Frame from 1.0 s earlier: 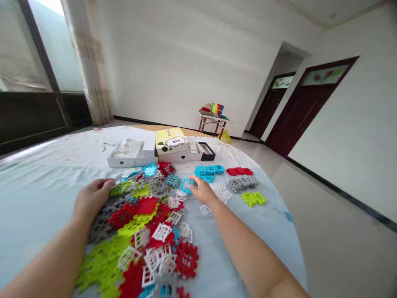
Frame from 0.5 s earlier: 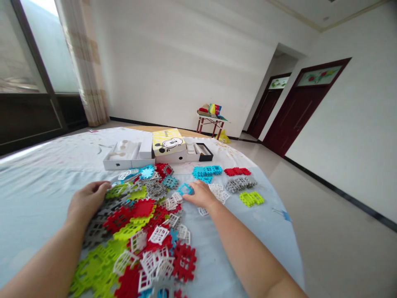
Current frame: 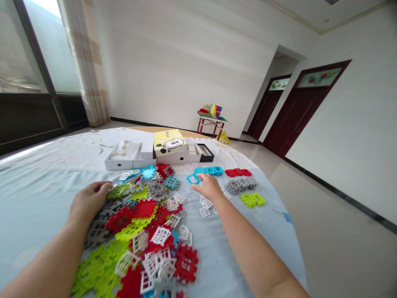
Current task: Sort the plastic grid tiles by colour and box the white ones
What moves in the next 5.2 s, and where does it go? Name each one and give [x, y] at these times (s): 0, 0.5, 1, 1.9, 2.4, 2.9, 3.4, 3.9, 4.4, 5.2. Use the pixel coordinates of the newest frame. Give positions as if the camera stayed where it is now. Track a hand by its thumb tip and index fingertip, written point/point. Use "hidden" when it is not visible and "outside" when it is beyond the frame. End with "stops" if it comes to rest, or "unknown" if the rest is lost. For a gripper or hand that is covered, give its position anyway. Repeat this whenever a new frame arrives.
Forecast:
blue open-frame tile: [194, 179] [199, 174] stops
blue grid tile: [171, 182] [171, 182] [171, 182] [185, 189] [211, 167] [218, 170] stops
grey grid tile: hidden hidden hidden [173, 184] [173, 184] [173, 184] [176, 183] [230, 177] [253, 179] [252, 180]
right hand: [192, 186]/[196, 176] [197, 170]/[203, 166] [171, 188]/[169, 184] [188, 196]/[186, 184] [211, 169]/[215, 165] [190, 180]/[188, 176] [174, 190]/[176, 181] [226, 180]/[229, 174] [249, 176]/[254, 175] [183, 200]/[179, 192]

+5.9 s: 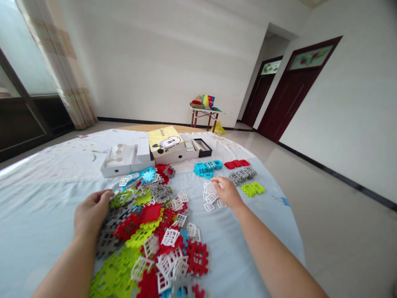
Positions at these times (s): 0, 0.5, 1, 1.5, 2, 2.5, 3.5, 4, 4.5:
left hand: [112, 192]/[112, 193] [110, 191]/[107, 190] [192, 197]/[190, 193] [189, 189]/[183, 186] [193, 181]/[188, 180] [186, 199]/[185, 189] [190, 196]/[188, 188] [185, 189]/[184, 189] [194, 164]/[190, 163]
right hand: [215, 183]/[210, 181] [228, 190]/[223, 188] [232, 186]/[227, 183] [234, 185]/[229, 182] [234, 185]/[229, 183] [232, 187]/[227, 184] stops

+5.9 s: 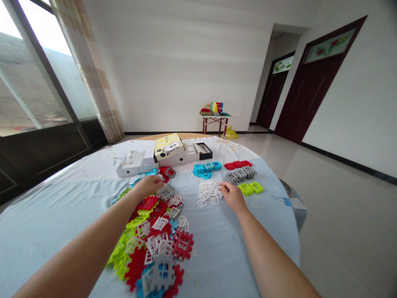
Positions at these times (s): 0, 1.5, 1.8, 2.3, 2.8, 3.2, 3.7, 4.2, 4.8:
grey grid tile: [165, 191] [240, 168] [244, 169] [241, 172] [241, 172] [241, 172] [241, 172] [241, 172] hidden
left hand: [164, 184]/[161, 189] [242, 172]/[238, 162] [247, 173]/[241, 161] [187, 171]/[182, 172] [173, 187]/[170, 183] [221, 171]/[217, 166] [226, 163]/[221, 160] [125, 181]/[124, 179] [116, 194]/[118, 193]
right hand: [222, 187]/[218, 186] [228, 187]/[224, 188] [228, 187]/[224, 188] [226, 188]/[222, 187] [226, 188]/[222, 187] [225, 189]/[221, 188] [226, 189]/[221, 188] [223, 192]/[219, 191] [197, 212]/[196, 205]

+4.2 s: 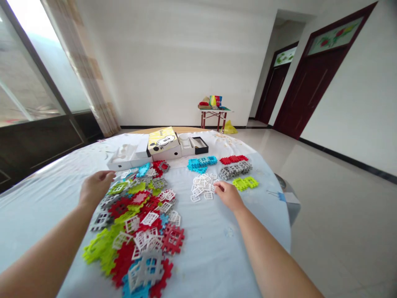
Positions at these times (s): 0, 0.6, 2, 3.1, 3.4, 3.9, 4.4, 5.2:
red window tile: [173, 238] [173, 238] [160, 226] [165, 207] [173, 197] stops
grey window tile: [151, 267] [151, 267] [155, 206] stops
blue frame tile: [136, 283] [136, 283] [136, 211] stops
red window tile: [163, 276] [163, 276] [163, 276] [148, 236] stops
white window tile: hidden hidden hidden hidden hidden hidden [165, 164] [201, 181]
left hand: [115, 175]/[115, 173] [106, 188]/[109, 187] [107, 189]/[111, 188] [103, 189]/[107, 188] [125, 180]/[129, 177] [156, 174]/[158, 173] [167, 163]/[164, 164] [165, 172]/[159, 175]
right hand: [217, 187]/[213, 186] [189, 207]/[189, 200] [149, 250]/[151, 200] [144, 226]/[150, 192] [190, 184]/[188, 183] [211, 180]/[208, 181] [214, 176]/[211, 177] [211, 179]/[207, 180]

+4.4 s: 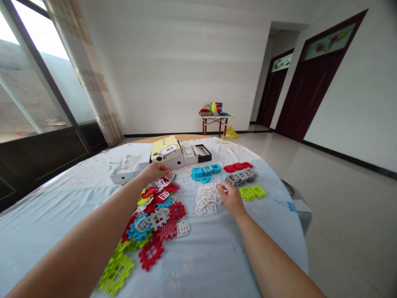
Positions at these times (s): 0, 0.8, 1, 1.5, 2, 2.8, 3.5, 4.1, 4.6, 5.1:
white window tile: [169, 175] [206, 192] [206, 192] hidden hidden hidden hidden hidden hidden hidden
left hand: [171, 174]/[168, 175] [169, 183]/[163, 186] [165, 185]/[161, 189] [164, 182]/[165, 182] [164, 173]/[165, 175] [163, 180]/[163, 182] [162, 185]/[164, 185] [164, 174]/[164, 176] [187, 170]/[186, 170] [169, 181]/[168, 183]

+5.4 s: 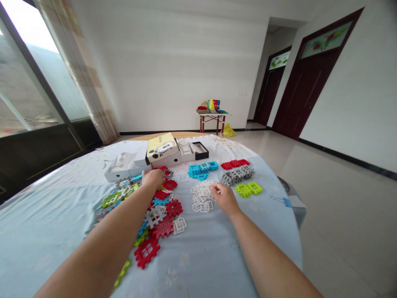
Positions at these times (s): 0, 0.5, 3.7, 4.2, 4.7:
white window tile: hidden [171, 184] [206, 192] stops
left hand: [164, 180]/[162, 182] [174, 177]/[174, 180] unknown
right hand: [212, 188]/[209, 189] [214, 187]/[210, 188] [244, 165]/[247, 161] [241, 159]/[246, 157] [216, 159]/[215, 157]

